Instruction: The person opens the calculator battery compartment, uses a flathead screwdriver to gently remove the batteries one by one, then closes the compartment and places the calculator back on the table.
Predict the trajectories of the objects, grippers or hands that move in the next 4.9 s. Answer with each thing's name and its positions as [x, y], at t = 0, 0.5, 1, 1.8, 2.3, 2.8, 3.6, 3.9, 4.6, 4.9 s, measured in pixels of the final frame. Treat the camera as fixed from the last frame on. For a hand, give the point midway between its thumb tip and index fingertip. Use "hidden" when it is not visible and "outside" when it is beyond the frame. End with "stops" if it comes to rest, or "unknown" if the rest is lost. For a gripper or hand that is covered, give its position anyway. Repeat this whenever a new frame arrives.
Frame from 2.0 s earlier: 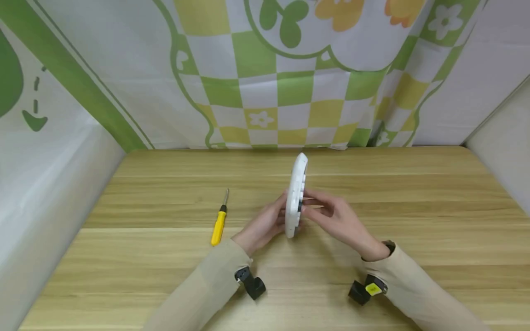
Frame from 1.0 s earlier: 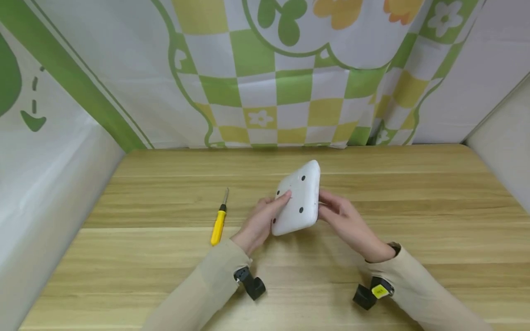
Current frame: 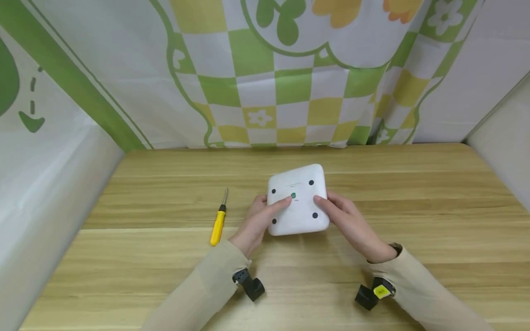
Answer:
white battery cover: [293, 178] [297, 178] [300, 180] [301, 186] stops
right hand: [303, 194] [307, 197] [310, 197] [312, 203] stops

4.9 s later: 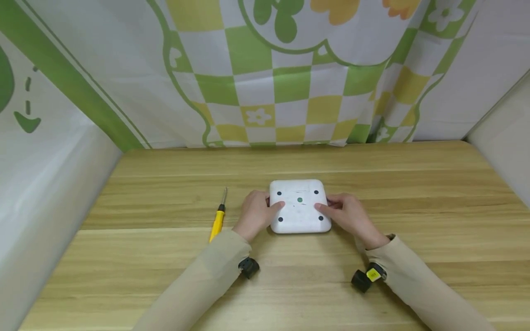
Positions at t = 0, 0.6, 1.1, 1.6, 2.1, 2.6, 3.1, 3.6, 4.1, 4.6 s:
left hand: [272, 206] [272, 206] [276, 196] [282, 203] stops
right hand: [312, 201] [312, 202] [311, 200] [305, 195] [293, 190] [290, 189] [290, 189] [292, 192] [291, 192] [289, 183]

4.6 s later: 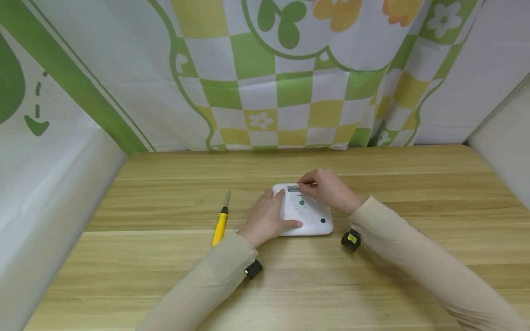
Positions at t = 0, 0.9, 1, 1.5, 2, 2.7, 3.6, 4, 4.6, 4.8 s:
white battery cover: [297, 185] [299, 183] [303, 183] [318, 183] [334, 186] [342, 193] [345, 195] [350, 195] stops
right hand: [291, 186] [299, 184] [302, 184] [319, 185] [332, 186] [338, 195] [342, 198] [322, 195] [308, 202] [307, 205]

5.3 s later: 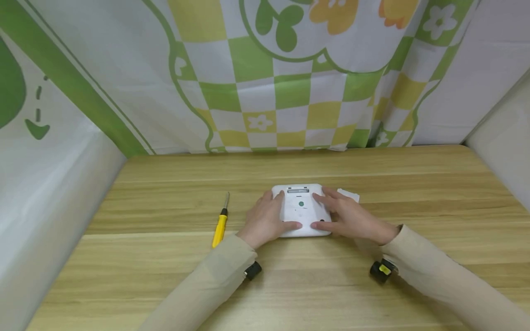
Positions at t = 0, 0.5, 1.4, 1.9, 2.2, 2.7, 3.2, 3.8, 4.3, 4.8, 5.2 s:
yellow-handled screwdriver: [221, 223] [221, 223] [221, 223] [221, 223] [221, 223] [224, 222] [226, 220] [230, 210] [242, 202] [253, 197] [263, 195]
left hand: [284, 206] [284, 207] [262, 210] [239, 209] [228, 208] [220, 214] [219, 217] [225, 208] [235, 199] [247, 197] [256, 195]

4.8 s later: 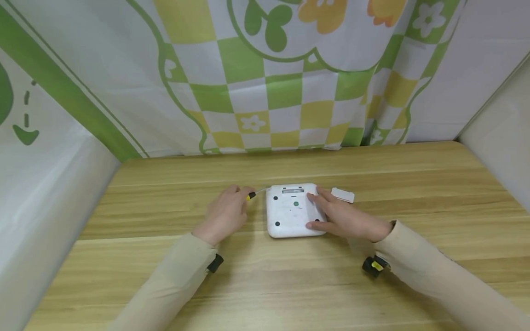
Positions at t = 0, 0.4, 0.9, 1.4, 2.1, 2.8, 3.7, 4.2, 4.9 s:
yellow-handled screwdriver: [247, 199] [256, 196] [260, 194] [267, 187] [261, 187] [254, 186] [255, 194] [265, 194] [269, 195]
left hand: [241, 198] [250, 196] [256, 194] [255, 187] [262, 185] [254, 187] [252, 194] [260, 194] [266, 194]

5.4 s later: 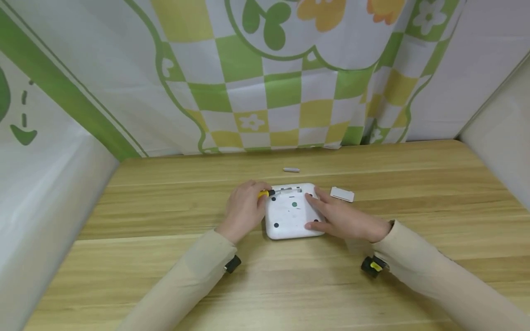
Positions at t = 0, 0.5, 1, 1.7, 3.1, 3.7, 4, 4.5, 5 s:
yellow-handled screwdriver: [264, 194] [263, 195] [253, 204] [233, 214] [217, 221] stops
left hand: [261, 192] [257, 194] [247, 200] [229, 211] [212, 212] [217, 208] [227, 208] [253, 210] [277, 217]

